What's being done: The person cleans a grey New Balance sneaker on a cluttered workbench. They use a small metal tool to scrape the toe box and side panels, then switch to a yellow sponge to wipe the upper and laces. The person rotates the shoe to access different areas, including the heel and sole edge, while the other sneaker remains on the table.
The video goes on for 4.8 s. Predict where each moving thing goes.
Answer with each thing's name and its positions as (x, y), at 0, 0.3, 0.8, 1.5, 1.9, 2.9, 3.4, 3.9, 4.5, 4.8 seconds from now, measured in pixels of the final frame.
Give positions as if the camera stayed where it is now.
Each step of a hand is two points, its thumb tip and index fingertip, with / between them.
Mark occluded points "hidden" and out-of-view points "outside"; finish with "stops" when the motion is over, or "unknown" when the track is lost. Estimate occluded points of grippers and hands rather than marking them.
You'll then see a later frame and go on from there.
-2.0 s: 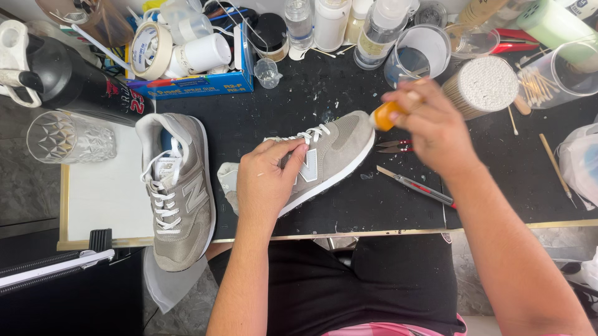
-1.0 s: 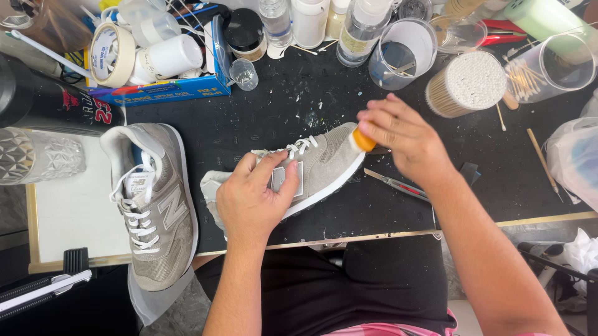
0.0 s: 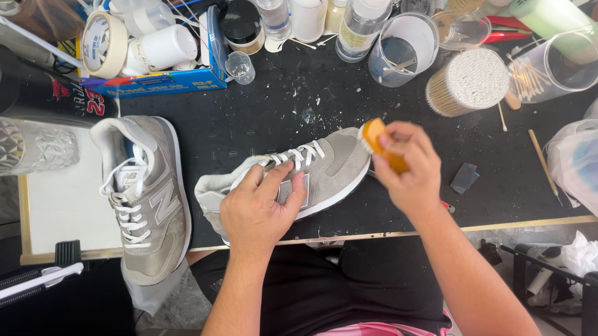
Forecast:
grey New Balance sneaker: (285, 183) (285, 182) (285, 182) (286, 189) (288, 196) (284, 193) (285, 196) (286, 195) (284, 169) (284, 172)
orange-yellow shoe brush: (385, 147) (408, 139) (413, 142) stops
slim metal utility knife: (413, 191) (413, 191) (413, 191) (405, 190) (416, 193) (406, 182) (384, 177) (382, 177) (411, 181) (407, 192)
left hand: (300, 174)/(289, 164) (301, 175)/(290, 164) (299, 173)/(288, 162) (309, 182)/(296, 172) (313, 194)/(306, 167) (331, 186)/(313, 139) (333, 191)/(306, 142) (334, 190)/(306, 142) (323, 191)/(356, 153) (353, 228)/(361, 164)
right hand: (375, 154)/(385, 142) (401, 150)/(405, 133) (354, 196)/(366, 155) (408, 197)/(410, 181) (415, 198)/(419, 185) (400, 181)/(394, 165) (371, 175)/(372, 156) (370, 173)/(373, 157) (401, 184)/(397, 171) (387, 195)/(388, 184)

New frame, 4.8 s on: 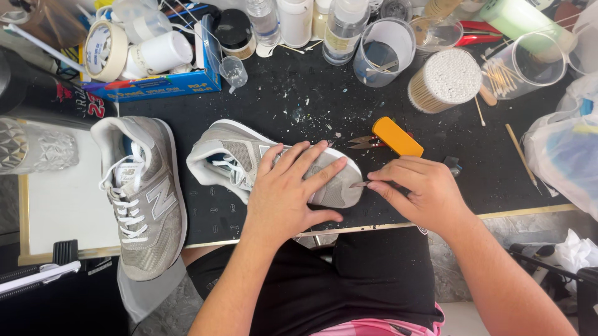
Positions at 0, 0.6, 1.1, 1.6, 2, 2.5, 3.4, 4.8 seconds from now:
grey New Balance sneaker: (274, 168) (276, 168) (275, 166) (277, 165) (268, 186) (269, 189) (267, 188) (266, 184)
slim metal utility knife: (387, 181) (408, 171) (402, 172) (402, 172) (368, 178) (358, 183) (354, 183) (355, 178)
left hand: (340, 221)/(345, 158) (353, 201)/(348, 155) (353, 197)/(350, 158) (353, 198)/(350, 156) (346, 172)/(328, 144) (343, 173)/(325, 144) stops
right hand: (372, 188)/(372, 178) (373, 177)/(366, 168) (367, 178)/(362, 170) (373, 173)/(369, 163) (362, 182)/(360, 160) (351, 180)/(352, 163) (346, 179)/(347, 166) (348, 176)/(347, 160)

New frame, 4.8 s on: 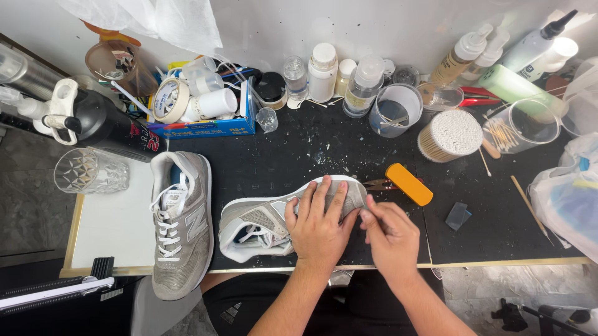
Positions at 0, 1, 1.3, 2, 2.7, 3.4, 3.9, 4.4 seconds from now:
slim metal utility knife: (369, 215) (369, 215) (368, 213) (369, 216) (371, 216) (370, 216) (369, 212) (387, 218)
right hand: (363, 214)/(362, 200) (363, 211)/(362, 198) (362, 211)/(361, 197) (362, 214)/(361, 199) (363, 212)/(362, 198) (363, 210)/(362, 195) (363, 210)/(363, 195) (385, 205)/(389, 188)

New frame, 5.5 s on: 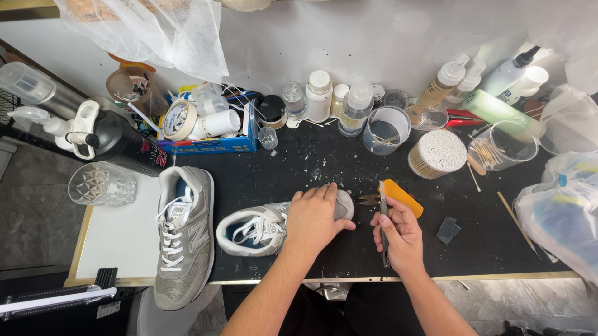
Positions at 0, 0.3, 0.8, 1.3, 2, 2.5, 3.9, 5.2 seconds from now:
slim metal utility knife: (384, 224) (379, 225) (362, 223) (361, 224) (371, 219) stops
right hand: (383, 218)/(385, 199) (376, 220)/(375, 202) (359, 227)/(355, 209) (358, 226)/(354, 208) (363, 219)/(361, 210) (360, 218)/(361, 210) (360, 216)/(363, 208) (357, 213)/(357, 206)

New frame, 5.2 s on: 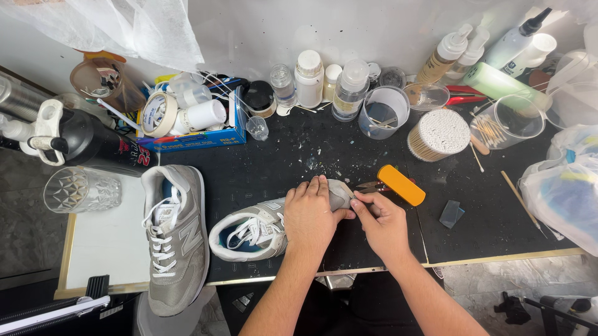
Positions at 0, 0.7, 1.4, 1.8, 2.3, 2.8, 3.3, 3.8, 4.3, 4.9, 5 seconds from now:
slim metal utility knife: (367, 210) (363, 212) (365, 211) (363, 211) (363, 211) (363, 212) (362, 212) (360, 212) (378, 213) stops
left hand: (355, 218)/(318, 178) (354, 217)/(319, 179) (352, 218)/(319, 178) (352, 217)/(319, 180) (350, 214)/(318, 177) (352, 219)/(318, 180) (351, 218)/(319, 179) (348, 216)/(319, 179) (356, 216)/(343, 175) (337, 223)/(305, 172) (337, 226)/(304, 178)
right hand: (353, 203)/(353, 196) (351, 205)/(351, 197) (352, 204)/(352, 197) (351, 205)/(351, 198) (352, 209)/(351, 201) (353, 206)/(353, 199) (351, 207)/(351, 200) (350, 208)/(350, 201) (370, 207)/(371, 194) (375, 209)/(377, 192) (376, 209)/(377, 192)

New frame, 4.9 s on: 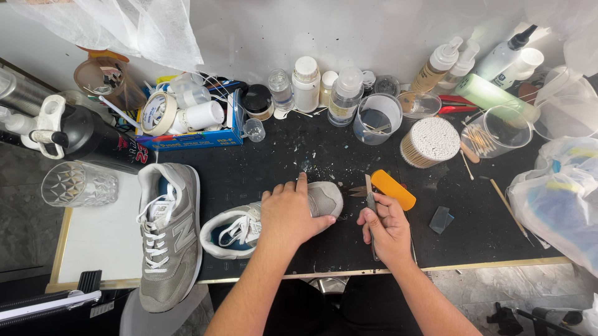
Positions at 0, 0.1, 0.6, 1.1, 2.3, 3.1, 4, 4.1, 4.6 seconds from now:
grey New Balance sneaker: (270, 221) (270, 220) (274, 220) (274, 229) (283, 216) (283, 214) (286, 211) stops
slim metal utility knife: (373, 217) (373, 216) (374, 217) (372, 218) (346, 199) (340, 198) (330, 195) stops
left hand: (330, 225)/(301, 174) (330, 228)/(300, 180) (336, 217)/(304, 173) (329, 212)/(304, 183) (302, 212)/(298, 177) (305, 206)/(298, 174) (322, 160)/(317, 162) stops
right hand: (368, 212)/(370, 196) (368, 213)/(370, 197) (370, 214)/(373, 198) (370, 208)/(367, 198) (340, 194)/(340, 182) (332, 196)/(333, 186) (328, 180)/(333, 174) (328, 181)/(332, 174) (325, 183)/(328, 177)

